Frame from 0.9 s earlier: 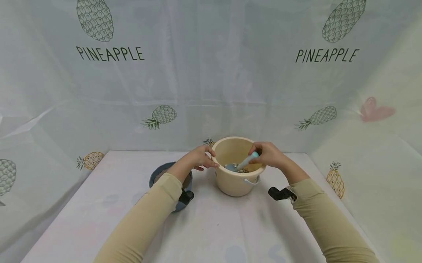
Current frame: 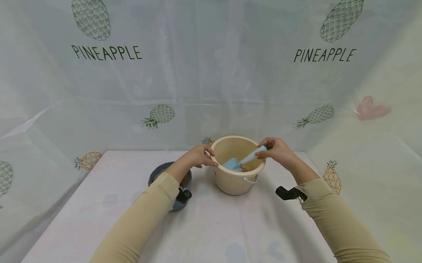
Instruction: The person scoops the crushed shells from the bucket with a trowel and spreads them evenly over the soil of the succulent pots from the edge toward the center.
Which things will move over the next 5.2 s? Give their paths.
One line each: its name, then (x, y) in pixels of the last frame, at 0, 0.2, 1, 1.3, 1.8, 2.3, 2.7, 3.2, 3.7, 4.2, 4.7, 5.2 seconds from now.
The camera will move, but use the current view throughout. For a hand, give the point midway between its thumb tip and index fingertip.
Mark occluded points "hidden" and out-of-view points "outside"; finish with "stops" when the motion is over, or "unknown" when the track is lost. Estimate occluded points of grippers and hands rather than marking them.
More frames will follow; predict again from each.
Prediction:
light blue trowel: (242, 161) (243, 160) (246, 155) (248, 153) (249, 149) (242, 147) (230, 148) (211, 154) (194, 162) (186, 169) (183, 173) (183, 174)
left hand: (217, 161) (217, 161) (212, 157) (197, 160) (170, 164) (154, 179) (153, 181) (155, 180) (155, 181) (157, 185) (159, 189) (159, 190)
right hand: (260, 152) (261, 152) (267, 147) (270, 145) (271, 141) (264, 138) (252, 139) (231, 143) (215, 149) (204, 156) (200, 159) (197, 160)

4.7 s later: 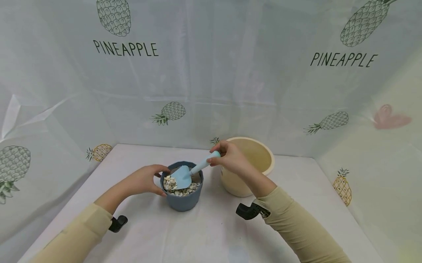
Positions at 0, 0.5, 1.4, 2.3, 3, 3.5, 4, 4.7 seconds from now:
light blue trowel: (193, 171) (193, 171) (192, 167) (191, 165) (193, 164) (197, 168) (203, 168) (233, 160)
left hand: (168, 185) (168, 186) (167, 179) (167, 179) (167, 179) (168, 179) (167, 179) (194, 164)
right hand: (210, 158) (208, 159) (206, 156) (202, 153) (206, 153) (210, 156) (217, 160) (253, 155)

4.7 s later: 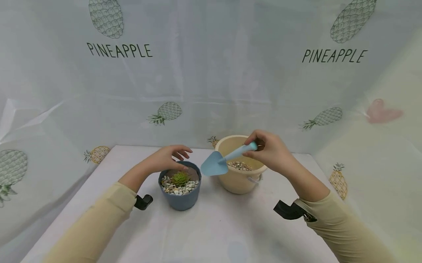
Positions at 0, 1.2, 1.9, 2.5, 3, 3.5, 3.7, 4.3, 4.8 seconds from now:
light blue trowel: (227, 158) (257, 156) (252, 156) (245, 159) (243, 163) (243, 163) (244, 163) (249, 160) (254, 158)
left hand: (190, 162) (222, 159) stops
right hand: (247, 152) (269, 150) (260, 154) (255, 160) (254, 162) (254, 159) (255, 156) (268, 152) (276, 149)

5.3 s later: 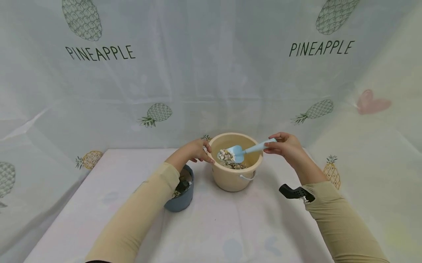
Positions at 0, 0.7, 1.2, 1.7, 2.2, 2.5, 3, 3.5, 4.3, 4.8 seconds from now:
light blue trowel: (247, 151) (240, 149) (218, 155) (206, 161) (199, 166) (195, 165) (188, 164) (177, 166) stops
left hand: (213, 158) (190, 157) (171, 168) (167, 170) (159, 171) (149, 175) (149, 180) (152, 180) (156, 184) (157, 185)
right hand: (270, 141) (264, 139) (240, 145) (227, 149) (219, 152) (214, 153) (206, 153) (192, 152) (186, 153) (185, 151)

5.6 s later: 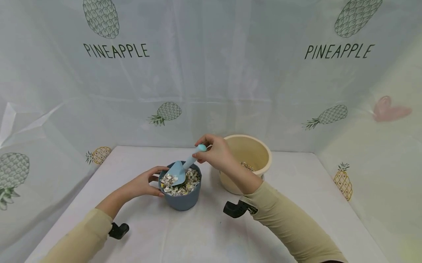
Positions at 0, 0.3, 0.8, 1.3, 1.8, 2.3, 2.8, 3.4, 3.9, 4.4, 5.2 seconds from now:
light blue trowel: (186, 166) (184, 164) (186, 164) (185, 162) (190, 164) (193, 168) (201, 170) (227, 158) (252, 149) (249, 159) (245, 159)
left hand: (165, 184) (167, 180) (168, 179) (167, 180) (168, 183) (167, 182) (175, 162) (200, 153) (222, 155) (223, 156) (220, 155)
right hand: (194, 152) (193, 150) (195, 150) (195, 149) (199, 150) (203, 155) (213, 158) (246, 146) (273, 139) (262, 154) (255, 156)

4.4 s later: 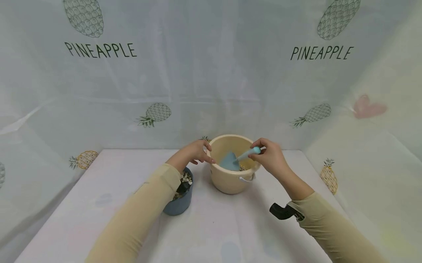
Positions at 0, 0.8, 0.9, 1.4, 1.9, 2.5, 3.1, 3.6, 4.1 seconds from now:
light blue trowel: (239, 159) (236, 158) (234, 159) (232, 163) (233, 165) (235, 164) (237, 162) (239, 161) (241, 159)
right hand: (252, 153) (246, 155) (244, 156) (243, 163) (244, 162) (246, 158) (249, 152) (256, 151) (262, 149)

